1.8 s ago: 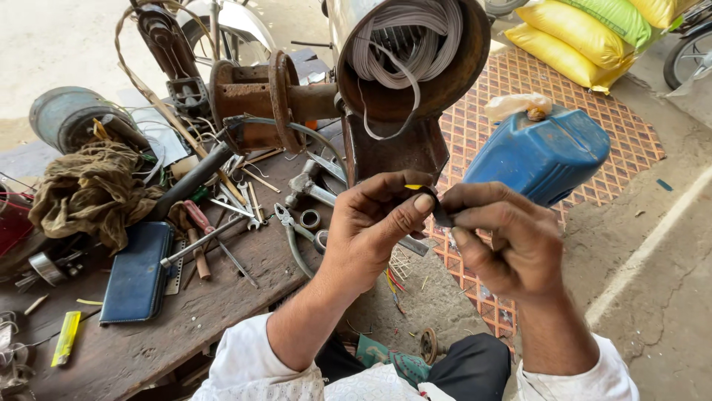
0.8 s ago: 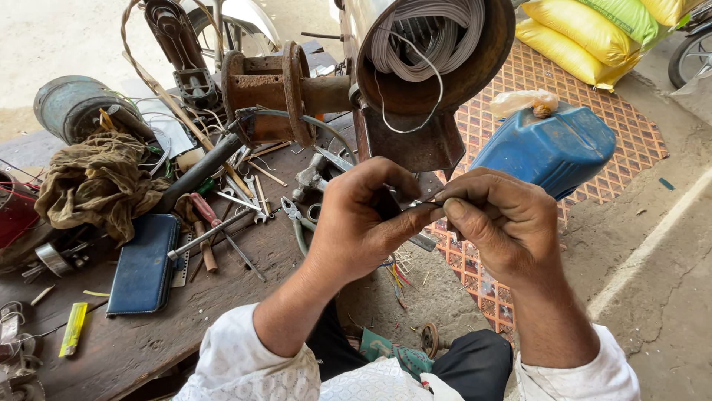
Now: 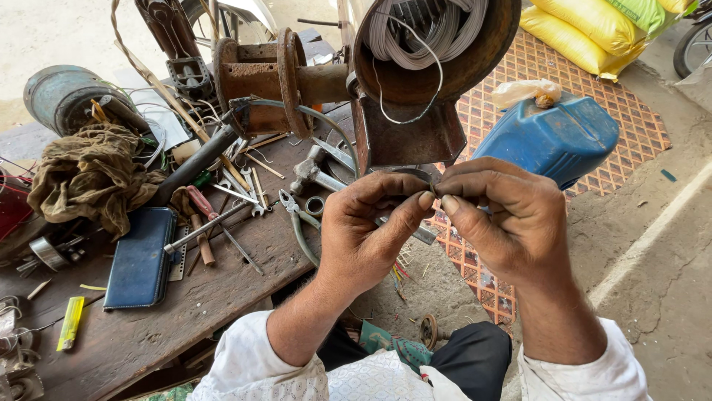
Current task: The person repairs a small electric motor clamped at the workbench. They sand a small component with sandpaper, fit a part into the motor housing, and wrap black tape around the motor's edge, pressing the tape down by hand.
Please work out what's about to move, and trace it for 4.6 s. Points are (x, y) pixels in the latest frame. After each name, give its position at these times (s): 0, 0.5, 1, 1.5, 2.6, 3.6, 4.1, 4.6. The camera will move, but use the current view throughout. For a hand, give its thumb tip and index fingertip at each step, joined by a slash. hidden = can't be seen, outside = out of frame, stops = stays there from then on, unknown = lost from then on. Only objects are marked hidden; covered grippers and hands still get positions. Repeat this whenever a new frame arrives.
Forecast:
black rubber tape strip: (423, 179) (396, 177) (396, 179) (402, 170) (423, 152) (393, 167) (405, 170) (406, 172)
left hand: (425, 204)/(426, 194) (393, 199)/(402, 185) (391, 200)/(402, 187) (398, 194)/(407, 180) (422, 172)/(425, 163) (394, 188)/(403, 176) (399, 187)/(410, 178) (401, 188)/(411, 180)
right hand: (454, 201)/(447, 193) (415, 193)/(415, 187) (409, 198)/(413, 190) (418, 190)/(420, 182) (437, 168)/(438, 162) (405, 183)/(407, 175) (416, 182)/(421, 178) (417, 185)/(422, 180)

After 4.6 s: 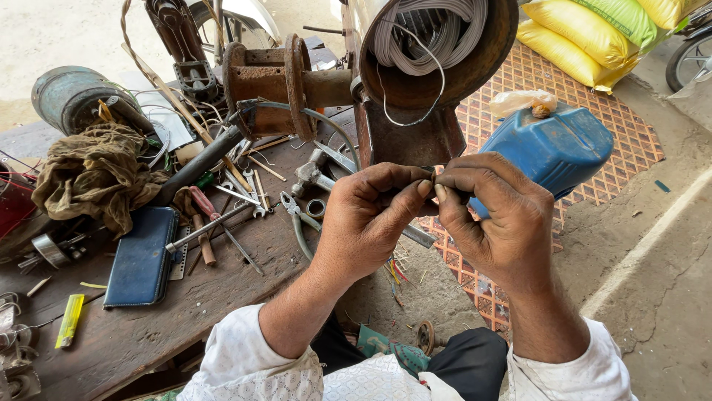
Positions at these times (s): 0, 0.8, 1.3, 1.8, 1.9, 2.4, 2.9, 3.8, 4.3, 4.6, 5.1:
black rubber tape strip: (428, 173) (442, 164) (450, 150) (446, 145) (445, 145) (445, 151) (456, 163) (450, 173) (452, 172) (452, 178) (452, 188)
orange tape backing film: hidden (447, 170) (455, 156) (451, 154) (449, 154) (448, 157) (460, 168) (453, 179) (457, 179) (455, 185) (455, 193)
left hand: (423, 189)/(433, 181) (436, 180)/(444, 172) (446, 169)/(452, 159) (442, 167)/(450, 158) (440, 167)/(448, 158) (439, 170)/(446, 163) (452, 181)/(457, 172) (444, 190)/(452, 182) (447, 192)/(454, 181) (444, 196)/(452, 186) (446, 205)/(453, 195)
right hand: (441, 186)/(447, 181) (459, 178)/(462, 175) (464, 163)/(470, 158) (461, 160)/(466, 156) (458, 160)/(464, 155) (458, 165)/(462, 159) (466, 179)/(473, 169) (460, 187)/(467, 182) (464, 186)/(470, 181) (462, 193)/(469, 187) (464, 204)/(468, 198)

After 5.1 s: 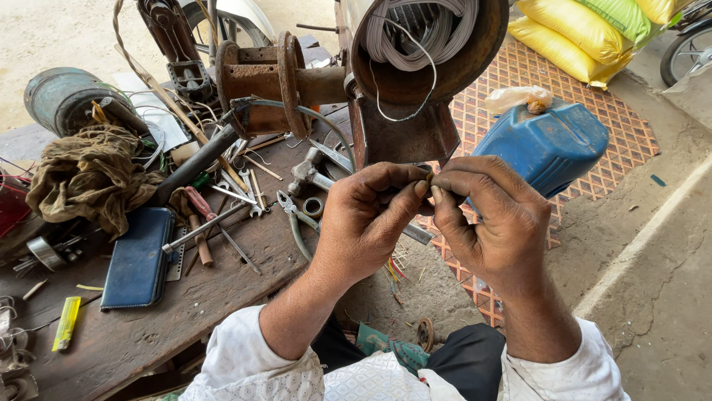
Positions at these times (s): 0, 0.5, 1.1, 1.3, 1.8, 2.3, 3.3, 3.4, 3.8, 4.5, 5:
black rubber tape strip: (426, 172) (424, 178) (441, 206) (447, 211) (460, 206) (455, 205) (458, 198) stops
orange tape backing film: (429, 177) (429, 184) (445, 196) (450, 201) (463, 211) (458, 210) stops
left hand: (421, 190)/(430, 180) (421, 197)/(428, 184) (437, 229)/(440, 219) (441, 229)/(446, 219) (452, 225)/(456, 213) (448, 222)/(455, 211) (453, 214)/(458, 204) (453, 214)/(459, 205) (452, 215)/(456, 206) (451, 219)/(456, 211) (453, 211)/(458, 204)
right hand: (438, 187)/(442, 181) (437, 194)/(442, 187) (453, 217)/(460, 212) (455, 226)/(466, 220) (471, 220)/(479, 214) (467, 220)/(475, 214) (467, 212)/(474, 207) stops

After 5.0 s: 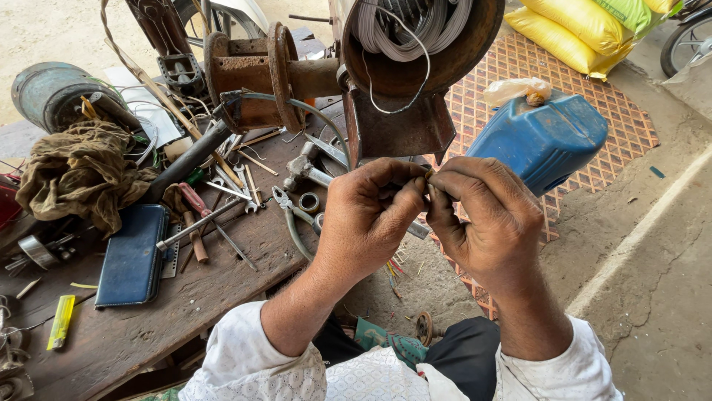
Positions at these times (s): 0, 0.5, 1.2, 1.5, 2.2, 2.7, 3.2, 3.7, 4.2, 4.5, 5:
black rubber tape strip: (426, 174) (422, 176) (418, 187) (425, 189) (435, 187) (419, 209) (436, 221) (455, 225) (481, 232) (482, 237) (492, 213)
orange tape backing film: (423, 179) (424, 179) (421, 191) (426, 193) (437, 189) (421, 211) (436, 221) (456, 224) (483, 227) (483, 231) (494, 211)
left hand: (419, 185)/(426, 178) (416, 190)/(423, 183) (412, 198)/(419, 193) (418, 200)/(423, 192) (430, 198)/(437, 192) (411, 218)/(422, 210) (428, 227)/(438, 219) (445, 230)/(453, 225) (475, 231)/(484, 225) (474, 234)/(485, 228) (487, 217)/(490, 212)
right hand: (432, 186)/(439, 180) (429, 187)/(434, 180) (425, 198)/(431, 193) (435, 199)/(439, 194) (446, 195)/(449, 190) (429, 216)/(432, 210) (444, 228)/(449, 220) (463, 229)/(468, 221) (494, 229)/(498, 222) (497, 231)/(499, 224) (506, 215)/(512, 211)

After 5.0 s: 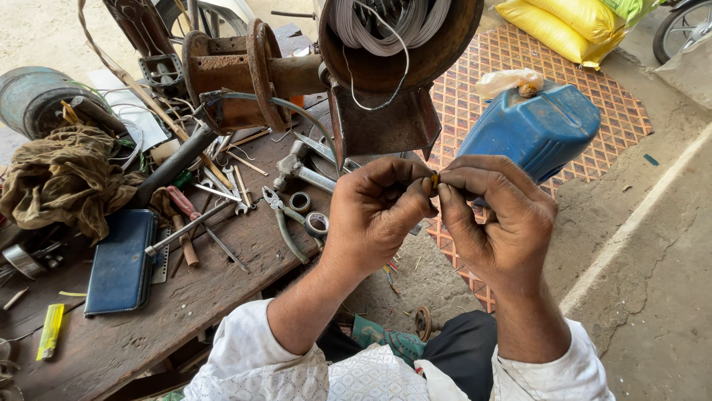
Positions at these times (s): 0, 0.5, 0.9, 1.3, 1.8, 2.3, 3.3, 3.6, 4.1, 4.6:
black rubber tape strip: (433, 183) (395, 193) (380, 202) (377, 202) (383, 184) (328, 187) (265, 180) (260, 157) (271, 153) (276, 170)
orange tape backing film: (434, 180) (412, 188) (402, 191) (406, 188) (409, 185) (423, 165) (354, 187) stops
thin white motor wire loop: (386, 105) (386, 105) (386, 105) (386, 105) (386, 105) (386, 105) (386, 105) (381, 110) (392, 111) (401, 106)
left hand: (428, 188)/(433, 183) (390, 198)/(388, 196) (379, 212)/(371, 201) (379, 226)/(365, 198) (376, 195)/(374, 187) (296, 195)/(299, 193) (236, 188)/(229, 156) (253, 167)/(236, 116) (257, 158)/(252, 143) (263, 158)/(261, 136)
right hand: (444, 183)/(450, 179) (402, 197)/(408, 191) (388, 206)/(390, 201) (389, 203)/(391, 201) (400, 188)/(393, 187) (433, 171)/(428, 163) (307, 176)/(306, 166) (281, 158)/(284, 148) (276, 156)/(284, 153) (276, 201)/(283, 194)

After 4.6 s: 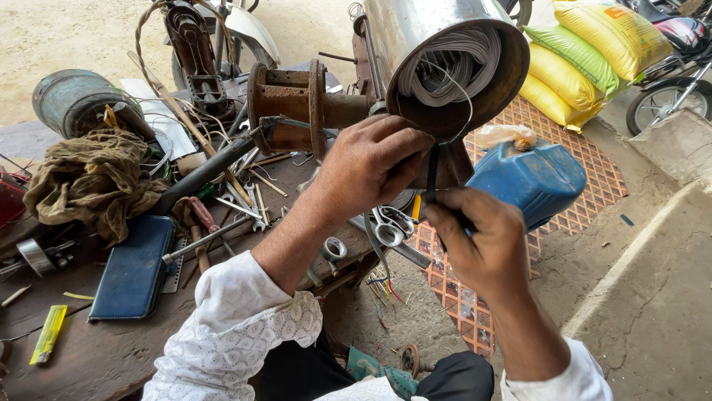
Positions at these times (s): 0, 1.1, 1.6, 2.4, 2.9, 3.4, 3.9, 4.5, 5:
black rubber tape strip: (433, 175) (438, 169) (450, 165) (455, 118) (456, 164) (454, 170) (475, 178) (465, 125) (463, 163)
left hand: (415, 162)/(426, 139) (418, 166)/(437, 139) (432, 156)/(444, 137) (452, 153)/(454, 134) (448, 173)/(459, 147) (444, 161)/(453, 141) (441, 161)/(441, 150) (461, 161)/(465, 144) (461, 173)/(470, 149)
right hand: (429, 206)/(434, 200) (468, 169)/(481, 125) (459, 187)/(447, 174) (474, 121)/(459, 118) (472, 182)/(481, 98) (460, 189)/(451, 169) (489, 188)/(475, 182) (484, 130)/(468, 124) (473, 187)/(475, 118)

